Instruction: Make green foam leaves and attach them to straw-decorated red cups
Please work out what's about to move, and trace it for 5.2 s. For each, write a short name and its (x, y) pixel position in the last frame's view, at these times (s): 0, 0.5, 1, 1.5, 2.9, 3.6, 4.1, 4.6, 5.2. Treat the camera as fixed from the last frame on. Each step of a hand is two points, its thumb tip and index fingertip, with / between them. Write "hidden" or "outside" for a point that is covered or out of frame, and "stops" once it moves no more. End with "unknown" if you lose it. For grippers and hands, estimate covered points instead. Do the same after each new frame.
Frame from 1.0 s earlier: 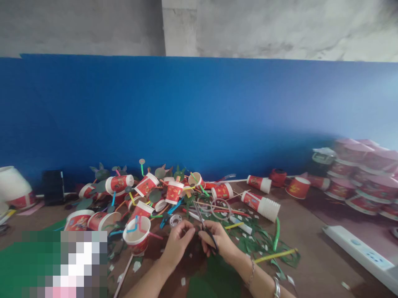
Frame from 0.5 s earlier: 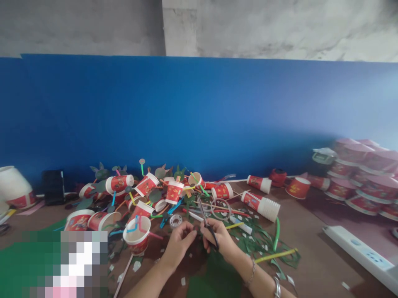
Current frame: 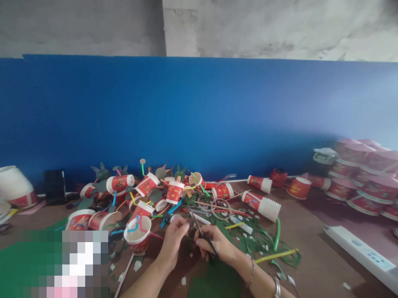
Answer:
right hand: (194, 243)/(196, 243) (196, 245)/(197, 245) (197, 246)/(198, 247) (197, 246)/(197, 247) (198, 246)/(199, 248) (199, 246)/(198, 247) (198, 247)/(198, 249) (198, 246)/(200, 250) (200, 246)/(203, 251)

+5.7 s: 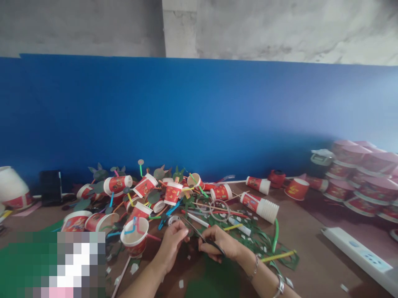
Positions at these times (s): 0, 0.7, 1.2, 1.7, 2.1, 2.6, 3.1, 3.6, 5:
black-handled scissors: (202, 238) (203, 238) (202, 238) (203, 238) (203, 239) (203, 239) (203, 238) (205, 229) (209, 230)
right hand: (200, 248)/(201, 253) (200, 248)/(202, 253) (201, 250)/(202, 254) (202, 251)/(203, 255) (202, 251)/(202, 255) (202, 252)/(203, 256) (200, 248)/(203, 252) (197, 235)/(199, 236) (211, 244)/(211, 227)

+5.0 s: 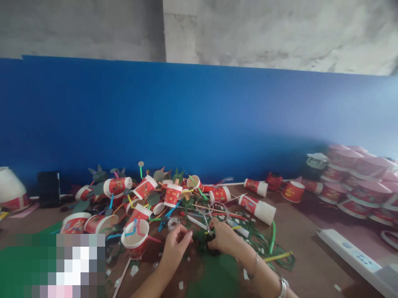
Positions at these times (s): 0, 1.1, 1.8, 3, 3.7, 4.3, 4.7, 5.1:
black-handled scissors: (208, 232) (208, 242) stops
small green foam leaf: (195, 237) hidden hidden (184, 230) (184, 226) (182, 220) (175, 219) (180, 222)
red paper cup with blue and pink straws: (136, 239) (138, 242) (164, 236) (152, 244) (140, 233) stops
left hand: (193, 231)/(189, 240) (138, 221)/(135, 210) (165, 212)/(168, 210) (154, 218)/(157, 219) (173, 223)/(178, 216) (171, 218)/(181, 213) (170, 215)/(179, 207) (173, 217)/(187, 210)
right hand: (210, 246)/(210, 229) (211, 214)/(208, 213) (185, 250)/(183, 244) (186, 235)/(190, 238) (192, 233)/(189, 236) (190, 234)/(181, 232) (203, 217)/(197, 221) (204, 219)/(197, 223)

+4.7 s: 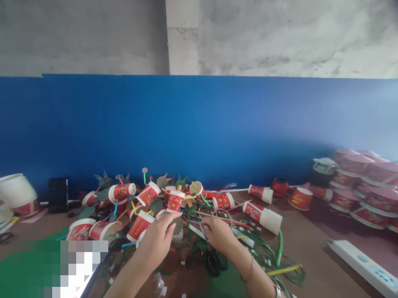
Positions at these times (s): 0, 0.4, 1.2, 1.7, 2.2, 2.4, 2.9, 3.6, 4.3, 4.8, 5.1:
small green foam leaf: (178, 226) (183, 229) (180, 217) (178, 219) (179, 216) (181, 220) (180, 221) stops
small roll of clear tape: (178, 235) (180, 233) (183, 230) (190, 212) (191, 209) (193, 208) (193, 209) (193, 214) stops
left hand: (173, 222)/(182, 214) (176, 225)/(190, 217) (173, 215)/(185, 210) (183, 213)/(188, 201) (183, 213)/(191, 200) (184, 215)/(193, 202) (182, 216)/(193, 201) (184, 217)/(193, 208) (185, 219)/(194, 208) (190, 222)/(197, 209) (190, 221)/(196, 210)
right hand: (207, 225)/(201, 228) (208, 227)/(200, 231) (187, 237)/(181, 232) (191, 213)/(190, 218) (189, 217)/(185, 215) (189, 214)/(186, 213) (190, 216)/(187, 211) (195, 214)/(192, 222) (194, 219)/(194, 226) (192, 217)/(195, 227) (197, 221)/(196, 227)

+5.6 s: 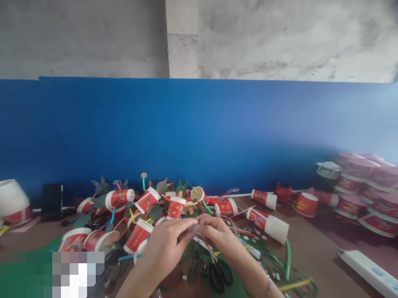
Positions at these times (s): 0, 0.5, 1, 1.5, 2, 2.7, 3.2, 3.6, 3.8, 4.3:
small roll of clear tape: (197, 229) (199, 232) (199, 234) (199, 236) (201, 236) (198, 233) (201, 232) (199, 224) (199, 227) (200, 230)
left hand: (194, 232)/(200, 220) (195, 235)/(202, 223) (197, 237)/(201, 227) (198, 239)/(202, 231) (199, 239)/(203, 232) (198, 235)/(202, 227) (196, 234)/(200, 226) (196, 227)/(196, 222) (196, 227)/(199, 227) (197, 230)/(197, 235)
right hand: (196, 227)/(203, 239) (203, 233)/(205, 245) (204, 234)/(207, 247) (204, 237)/(202, 249) (208, 237)/(203, 247) (199, 234)/(201, 246) (208, 236)/(205, 241) (202, 229)/(193, 220) (204, 230)/(191, 216) (206, 232)/(191, 224)

